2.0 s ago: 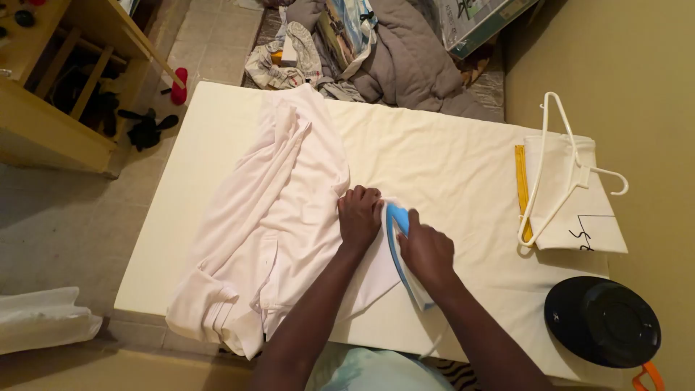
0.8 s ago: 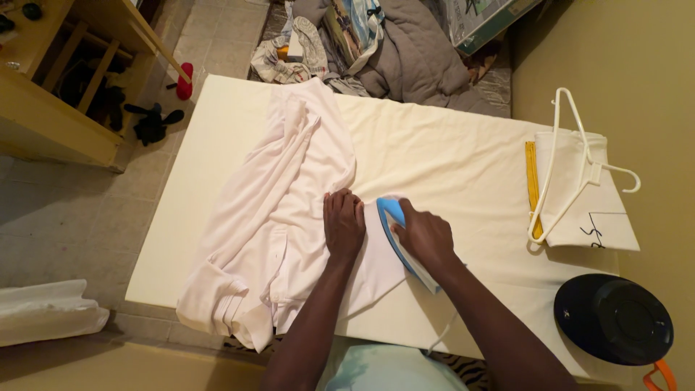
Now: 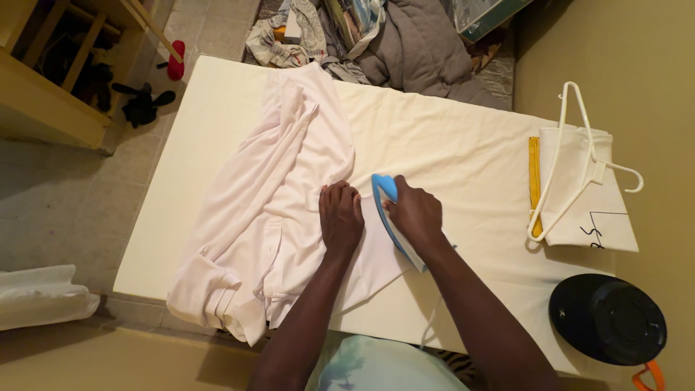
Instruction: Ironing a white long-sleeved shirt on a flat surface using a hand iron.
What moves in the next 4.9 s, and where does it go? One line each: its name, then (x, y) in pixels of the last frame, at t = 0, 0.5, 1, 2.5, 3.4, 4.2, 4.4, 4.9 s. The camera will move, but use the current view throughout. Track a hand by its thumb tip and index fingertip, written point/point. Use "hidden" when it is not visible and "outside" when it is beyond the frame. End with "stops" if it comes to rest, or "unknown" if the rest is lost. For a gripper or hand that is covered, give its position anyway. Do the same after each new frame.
white shirt: (282, 209) (284, 206) (286, 206) (286, 206) (286, 205) (291, 210) (292, 216) (301, 239)
blue and white iron: (397, 220) (390, 222) (383, 234) (434, 231) (397, 253) (525, 271) (541, 290) (555, 390)
left hand: (359, 196)/(356, 194) (351, 202)/(353, 189) (349, 201)/(351, 188) (361, 200)/(357, 195) (350, 201)/(355, 195) (377, 253)/(375, 239) (381, 311)/(380, 285) (389, 309)/(388, 302)
right hand: (383, 203)/(398, 187) (373, 210)/(385, 192) (371, 218)/(385, 201) (411, 219)/(430, 207) (379, 240)/(388, 224) (484, 240)/(514, 220) (503, 263)/(537, 253) (460, 350)/(464, 332)

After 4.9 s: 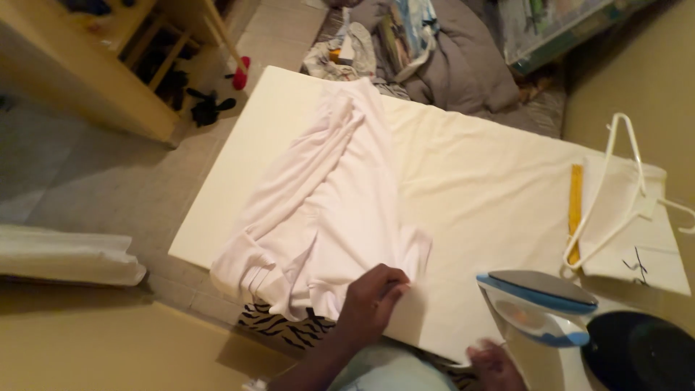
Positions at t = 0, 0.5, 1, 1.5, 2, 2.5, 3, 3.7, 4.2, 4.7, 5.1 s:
white shirt: (331, 212) (323, 234) (319, 236) (119, 223) (339, 266) (359, 279) (358, 288) (353, 298) (195, 254) (329, 243) (330, 260)
left hand: (403, 287)/(403, 281) (402, 370)/(407, 364) (254, 257)/(261, 244) (109, 268)/(73, 234) (283, 233)/(313, 204) (314, 236)/(311, 203) (302, 220)/(325, 225) (297, 248)/(299, 239) (138, 221)/(128, 212) (381, 156)/(387, 142) (396, 205)/(400, 196)
right hand: (474, 367)/(480, 349) (394, 251)/(388, 246) (371, 312)/(373, 305) (387, 283)/(383, 276) (394, 280)/(379, 247) (435, 280)/(435, 261) (456, 294)/(448, 275) (421, 318)/(428, 304) (320, 334)/(310, 315) (433, 295)/(430, 280) (417, 320)/(413, 322)

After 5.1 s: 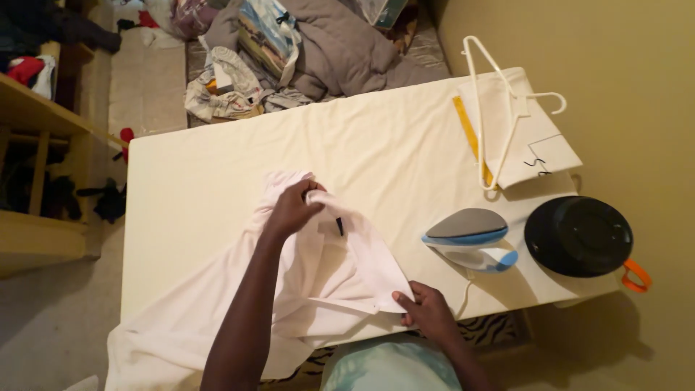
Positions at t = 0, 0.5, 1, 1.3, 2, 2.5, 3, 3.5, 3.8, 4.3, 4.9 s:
white shirt: (288, 288) (254, 280) (260, 275) (254, 278) (260, 269) (256, 280) (250, 271) (249, 279) (252, 276) (252, 278) (259, 286)
blue and white iron: (470, 240) (470, 240) (470, 240) (470, 240) (470, 240) (406, 234) (365, 226) (365, 233) (384, 264) (367, 218) (408, 272)
left hand: (321, 204)/(321, 194) (337, 193)/(338, 165) (349, 218)/(352, 197) (346, 191)/(339, 161) (370, 291)/(367, 270) (371, 283)/(375, 276) (367, 284)/(366, 279) (329, 246)/(326, 222) (338, 240)/(328, 208) (376, 296)/(365, 269) (375, 298)/(379, 291)
right hand: (395, 295)/(394, 298) (409, 289)/(410, 287) (413, 283)/(411, 296) (399, 281)/(404, 297) (473, 279)/(510, 259) (396, 219)/(406, 192) (349, 208)/(362, 192) (350, 218)/(364, 202) (371, 254)/(380, 233) (351, 208)/(363, 191) (390, 274)/(395, 253)

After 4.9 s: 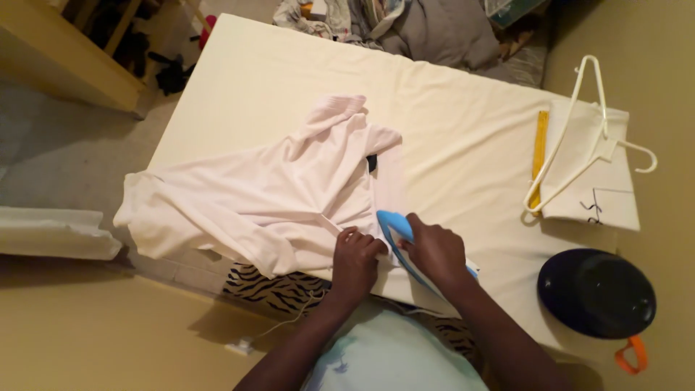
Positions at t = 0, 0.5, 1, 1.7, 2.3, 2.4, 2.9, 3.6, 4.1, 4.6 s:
white shirt: (277, 195) (280, 200) (274, 187) (271, 182) stops
blue and white iron: (417, 250) (403, 197) (406, 234) (404, 248) (401, 258) (404, 270) (408, 214) (400, 215) (401, 220) (402, 228)
left hand: (375, 257)/(383, 253) (377, 259)/(384, 256) (367, 255)/(371, 250) (368, 254)/(371, 257) (372, 204)/(383, 191) (371, 201)/(382, 182) (365, 202)/(378, 174) (366, 247)/(368, 247) stops
right hand: (399, 243)/(413, 227) (389, 182)/(407, 168) (400, 215)/(417, 209) (393, 226)/(412, 212) (391, 244)/(410, 228) (396, 255)/(414, 237) (399, 194)/(418, 177) (391, 196)/(414, 185) (396, 200)/(418, 190) (395, 210)/(417, 196)

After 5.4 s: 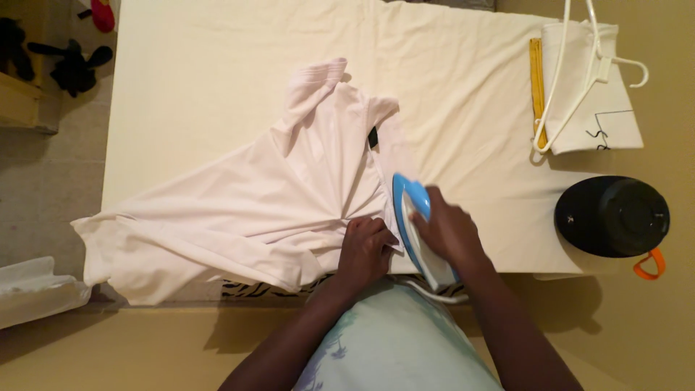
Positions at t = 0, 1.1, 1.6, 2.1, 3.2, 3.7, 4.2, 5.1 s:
blue and white iron: (421, 230) (425, 242) (412, 187) (406, 194) (404, 177) (420, 244) (413, 205) (417, 226)
left hand: (391, 247)/(394, 245) (392, 253)/(392, 251) (387, 252)/(390, 251) (364, 188)/(367, 157) (374, 188)/(369, 156) (376, 191)/(371, 161) (376, 252)/(379, 228) (388, 254)/(389, 249)
right hand: (412, 215)/(428, 193) (413, 230)/(432, 207) (396, 171)/(415, 150) (392, 179)/(411, 160) (387, 161)/(407, 143) (406, 232)/(424, 212) (401, 184)/(420, 170) (407, 208)/(425, 189)

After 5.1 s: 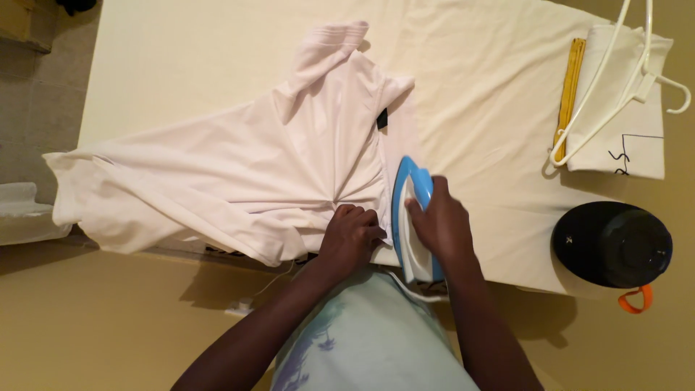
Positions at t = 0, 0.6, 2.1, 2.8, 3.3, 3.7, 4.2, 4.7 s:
blue and white iron: (416, 219) (416, 216) (416, 216) (414, 204) (412, 158) (415, 207) (409, 169) (420, 201)
left hand: (382, 244)/(384, 239) (383, 242)/(382, 238) (373, 140)/(377, 124) (369, 142)/(373, 110) (371, 141)/(376, 114) (373, 140)/(377, 115) (372, 141)/(379, 114) (389, 227)/(390, 217)
right hand: (409, 199)/(431, 183) (405, 197)/(424, 176) (403, 201)/(421, 181) (401, 191)/(418, 169) (398, 134)/(422, 118) (403, 191)/(422, 174) (396, 143)/(422, 128) (415, 180)/(435, 171)

